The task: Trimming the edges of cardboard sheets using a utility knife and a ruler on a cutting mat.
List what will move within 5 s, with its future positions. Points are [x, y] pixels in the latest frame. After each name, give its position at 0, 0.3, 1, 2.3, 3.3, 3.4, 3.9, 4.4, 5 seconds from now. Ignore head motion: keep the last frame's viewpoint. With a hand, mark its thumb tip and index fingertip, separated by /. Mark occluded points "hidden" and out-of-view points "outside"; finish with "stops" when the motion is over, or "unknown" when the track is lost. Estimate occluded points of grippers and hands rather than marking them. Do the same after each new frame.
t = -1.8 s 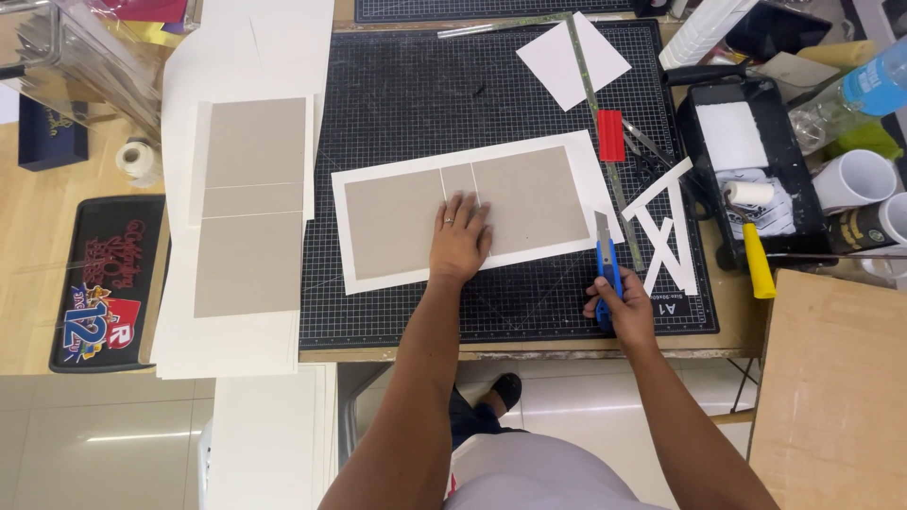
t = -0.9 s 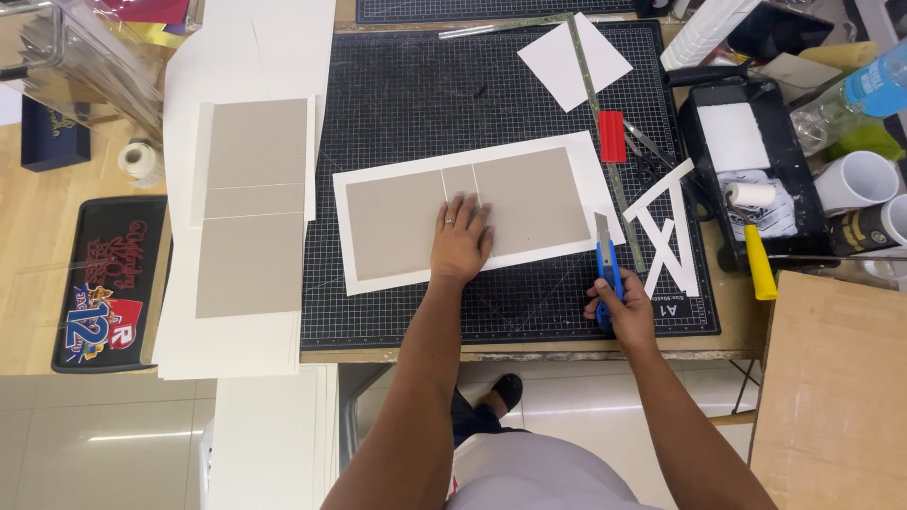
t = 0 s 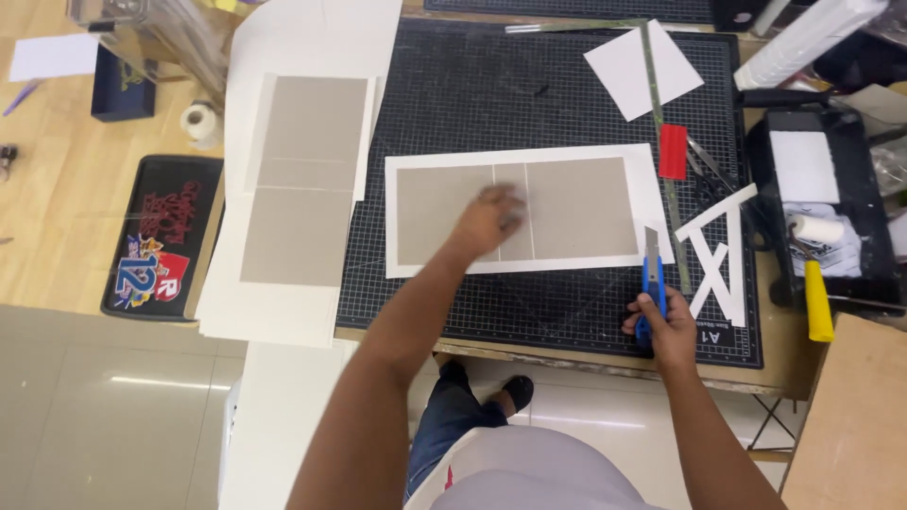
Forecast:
blue utility knife: [652, 286] [654, 288] [654, 279] [650, 283] [670, 280] stops
grey cardboard cover with white side flaps: [306, 178] [306, 178] [306, 178] [306, 178] [314, 176] [317, 176] [326, 168] [369, 200] [375, 193]
left hand: [520, 222]/[524, 203] [390, 137]/[391, 128] [350, 92]/[367, 90] [337, 205]/[354, 198] [288, 260]/[248, 249] [275, 254]/[250, 248] [278, 240]/[252, 218] [358, 284]/[327, 263] [378, 293]/[369, 263]
right hand: [644, 295]/[649, 286] [648, 294]/[652, 286] [646, 287]/[651, 287] [643, 290]/[650, 288] [656, 283]/[695, 271] [623, 264]/[650, 245] [411, 194]/[409, 197] [434, 179]/[419, 183] [469, 190]/[465, 180]

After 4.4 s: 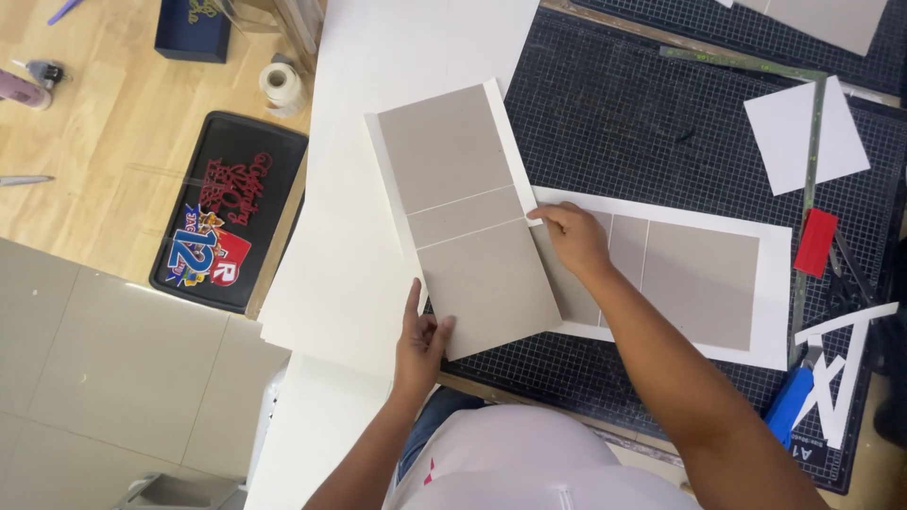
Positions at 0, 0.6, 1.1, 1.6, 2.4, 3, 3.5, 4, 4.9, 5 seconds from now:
grey cardboard cover with white side flaps: [466, 220] [476, 215] [494, 195] [510, 188] [510, 181] [476, 101] [479, 98] [482, 104] stops
left hand: [448, 322]/[413, 286] [464, 331]/[463, 299] [522, 296]/[537, 261] [504, 230]/[503, 204] [512, 219]/[517, 204] [473, 150]/[474, 165] [473, 148]/[475, 162] [476, 160]/[477, 173] [482, 153]/[483, 168] [481, 153]/[484, 167]
right hand: [549, 216]/[529, 215] [586, 237]/[583, 223] [655, 219]/[601, 206] [627, 219]/[586, 212] [580, 191]/[573, 181] [599, 136]/[586, 119] [510, 226]/[493, 212] [612, 136]/[597, 124] stops

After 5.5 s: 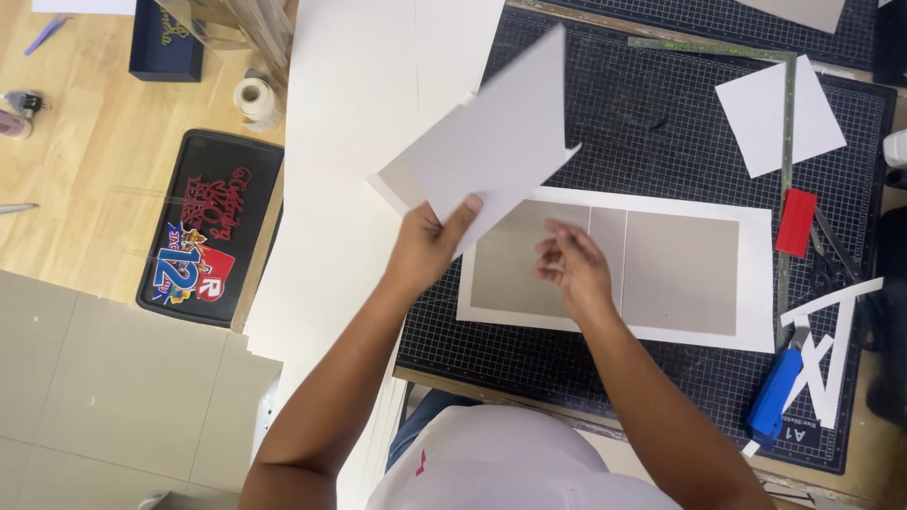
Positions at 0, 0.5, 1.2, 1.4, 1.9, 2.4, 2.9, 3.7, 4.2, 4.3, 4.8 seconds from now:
grey cardboard cover with white side flaps: [482, 153] [483, 241] [397, 213] [395, 212] [404, 217] [391, 215] [395, 212] stops
left hand: [481, 197]/[485, 212] [464, 303]/[489, 291] [293, 236]/[314, 217] [332, 187]/[346, 159] [435, 101]/[437, 118] [394, 360]/[384, 321] [384, 347]/[368, 297] [396, 315]/[393, 293] [359, 330]/[355, 316] [369, 324]/[366, 310] [448, 152]/[454, 139]
right hand: [561, 231]/[551, 222] [604, 285]/[573, 280] [428, 324]/[430, 303] [426, 322]/[431, 310] [429, 322]/[438, 317] [431, 322]/[436, 315] [430, 322]/[435, 316] [459, 355]/[456, 342] [474, 352]/[465, 340] [475, 351]/[466, 339] [504, 358]/[497, 345]

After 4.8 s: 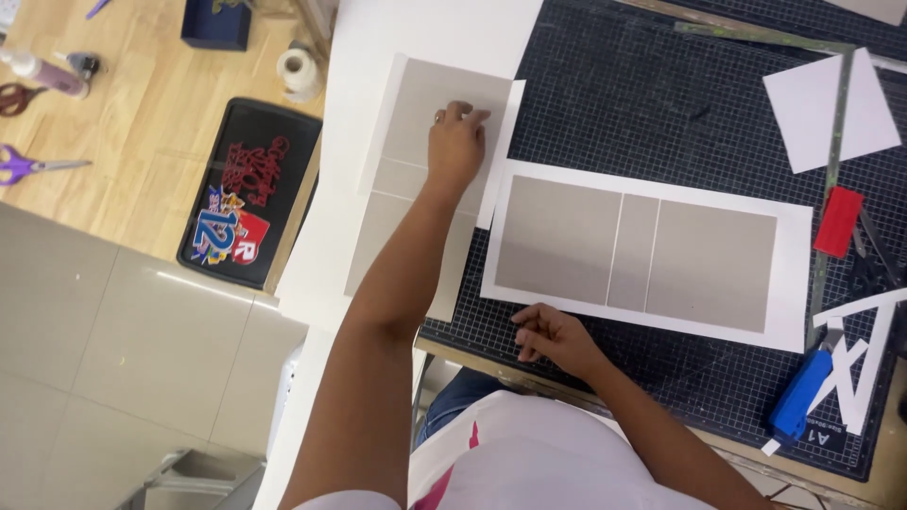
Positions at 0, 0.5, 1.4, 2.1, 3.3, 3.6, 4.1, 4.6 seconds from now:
left hand: [479, 129]/[486, 117] [516, 152]/[502, 129] [522, 158]/[503, 130] stops
right hand: [521, 334]/[515, 322] [641, 310]/[647, 306] [647, 308]/[652, 318] [649, 305]/[656, 325] stops

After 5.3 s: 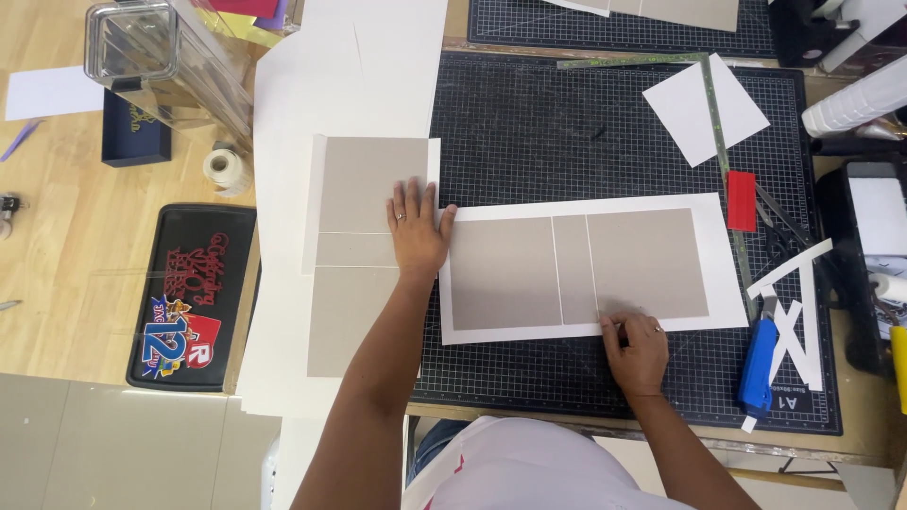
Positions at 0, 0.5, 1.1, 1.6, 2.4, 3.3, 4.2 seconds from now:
left hand: [455, 206]/[432, 186] [455, 205]/[432, 186] [455, 206]/[432, 186] [455, 206]/[432, 186] [456, 206]/[433, 186] [605, 295]/[609, 267] [711, 314]/[713, 277]
right hand: [603, 317]/[612, 331] [604, 317]/[614, 332] [604, 317]/[614, 331] [604, 316]/[612, 329] [605, 318]/[615, 331] [696, 323]/[705, 326] [750, 362]/[777, 358]

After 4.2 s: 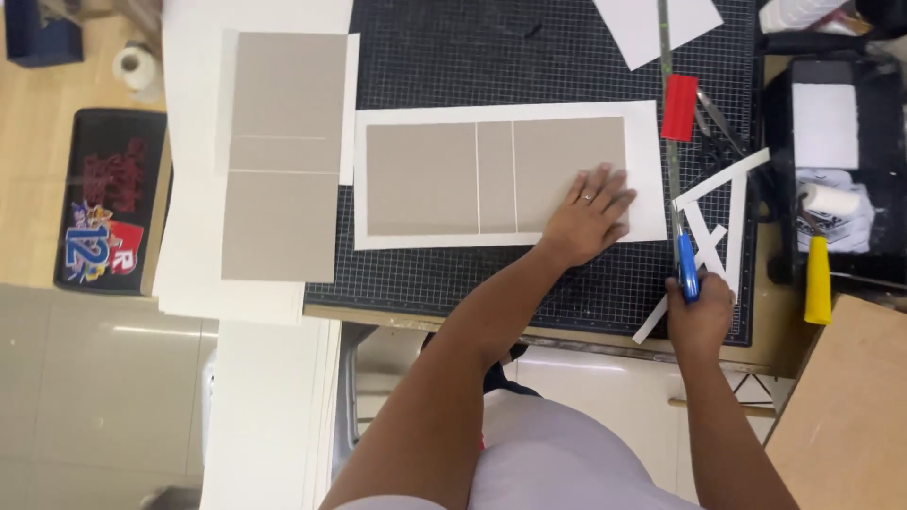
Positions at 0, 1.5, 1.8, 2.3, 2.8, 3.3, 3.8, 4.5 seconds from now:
blue utility knife: [687, 264] [708, 200] [705, 204] [708, 204] [715, 210] [709, 210] [709, 217] [703, 221]
grey cardboard panels on white backing sheet: [496, 177] [472, 182] stops
bunch of white paper strips: [719, 227] [733, 180] stops
left hand: [630, 230]/[637, 192] [407, 172]/[372, 145] [585, 197]/[582, 154] [597, 196]/[596, 161] stops
right hand: [667, 281]/[693, 277] [683, 237]/[713, 223] [684, 240]/[711, 225] [679, 241]/[711, 225] [675, 245]/[713, 235] [674, 246]/[712, 234] [666, 252]/[712, 239] [665, 255]/[708, 239]

